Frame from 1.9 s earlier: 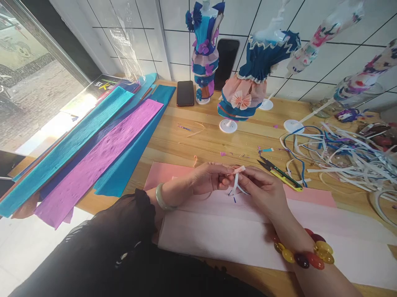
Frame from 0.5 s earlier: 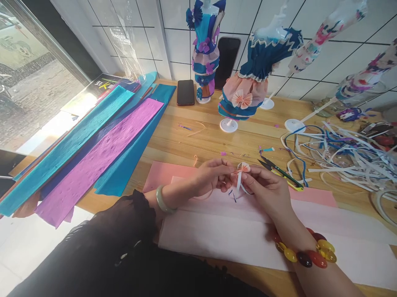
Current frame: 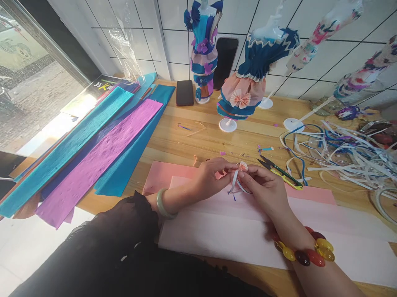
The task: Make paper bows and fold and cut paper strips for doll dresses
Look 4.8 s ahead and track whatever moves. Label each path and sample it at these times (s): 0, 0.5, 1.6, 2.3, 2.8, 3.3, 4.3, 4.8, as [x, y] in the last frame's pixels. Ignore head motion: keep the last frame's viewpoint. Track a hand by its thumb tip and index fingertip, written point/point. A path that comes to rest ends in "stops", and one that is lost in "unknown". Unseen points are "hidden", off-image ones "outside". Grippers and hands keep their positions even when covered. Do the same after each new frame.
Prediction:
pink pleated paper bow: [243, 167] [241, 166] [233, 161] [228, 157] [229, 158] [236, 165] [242, 175] [237, 165]
thin roll of white tape: [244, 183] [243, 182] [241, 186] [239, 171] [240, 172] [245, 178] [248, 185] [247, 182]
black thread snips: [269, 164] [269, 164] [269, 164] [269, 164] [275, 164] [250, 179] [248, 186] [272, 160]
left hand: [236, 174]/[243, 172] [233, 171]/[240, 171] [234, 168]/[233, 169] [232, 161]/[225, 163] [234, 162]/[227, 164] [237, 168]/[233, 170] [244, 176]/[240, 178] [238, 167]/[232, 168]
right hand: [240, 174]/[238, 172] [239, 174]/[235, 169] [237, 180]/[227, 177] [268, 169]/[265, 162] [283, 168]/[277, 167] [255, 181]/[245, 177] [251, 185]/[240, 186] [270, 166]/[271, 161]

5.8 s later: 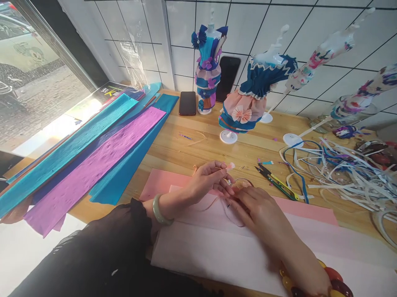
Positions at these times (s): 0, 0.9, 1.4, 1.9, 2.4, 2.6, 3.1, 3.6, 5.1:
pink pleated paper bow: [230, 167] [243, 186] [245, 195] [244, 195] [244, 191] [243, 187] stops
thin roll of white tape: [243, 192] [258, 176] stops
left hand: [229, 170]/[228, 171] [239, 189]/[240, 195] [238, 197]/[240, 201] [239, 197]/[240, 202] [241, 193]/[241, 199] [239, 189]/[241, 194] [233, 189]/[243, 190] [232, 191]/[245, 189] [242, 190]/[244, 186]
right hand: [231, 200]/[228, 197] [241, 192]/[238, 193] [240, 199]/[238, 190] [241, 199]/[238, 190] [242, 200]/[239, 182] [242, 195]/[242, 178] [241, 190]/[240, 174] [241, 188]/[243, 171] [244, 190]/[249, 168]

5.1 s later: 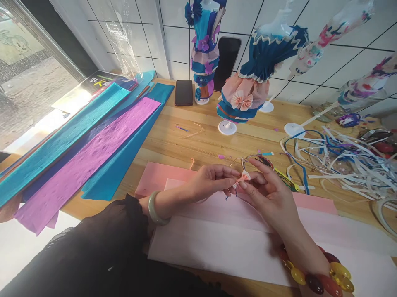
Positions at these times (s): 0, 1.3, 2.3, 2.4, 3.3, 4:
pink pleated paper bow: [244, 177] [237, 167] [237, 172] stops
left hand: [242, 183]/[244, 178] [234, 174]/[236, 168] [236, 180]/[238, 170] [236, 180]/[238, 170] [238, 180]/[228, 169] [239, 177]/[232, 166]
right hand: [244, 183]/[249, 160] [244, 178]/[242, 175] [246, 181]/[242, 182] [245, 180]/[240, 180] stops

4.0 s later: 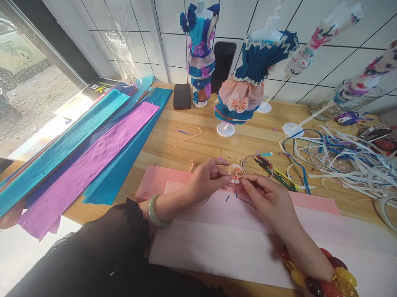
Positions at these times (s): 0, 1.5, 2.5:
left hand: [237, 178]/[231, 167] [238, 184]/[231, 165] [242, 188]/[238, 175]

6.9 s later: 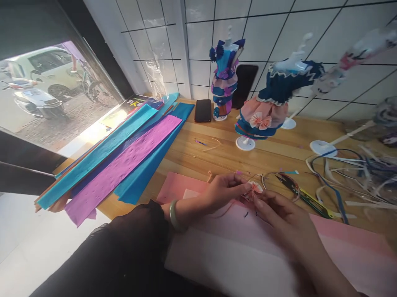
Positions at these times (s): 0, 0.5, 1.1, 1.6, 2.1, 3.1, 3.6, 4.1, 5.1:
left hand: [254, 187]/[251, 191] [255, 187]/[258, 193] [261, 195]/[256, 197] [261, 193]/[256, 196] [261, 192]/[256, 196] [263, 191]/[255, 193] [262, 194]/[252, 193] [262, 198]/[253, 194] [261, 196]/[255, 199]
right hand: [257, 200]/[252, 193] [258, 199]/[253, 195] [260, 198]/[254, 193] [266, 196]/[261, 195] [265, 196]/[260, 195] [262, 197]/[255, 201] [268, 195]/[256, 194] [263, 201]/[252, 202] [267, 196]/[257, 196]

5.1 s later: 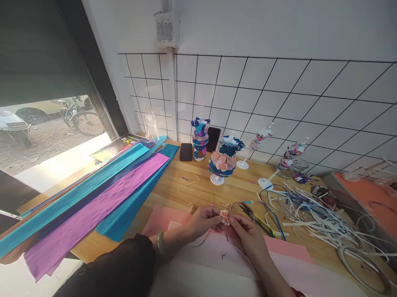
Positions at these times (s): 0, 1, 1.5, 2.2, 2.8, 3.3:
left hand: [225, 217]/[224, 222] [224, 215]/[224, 221] [225, 214]/[223, 219] [228, 225]/[224, 218] stops

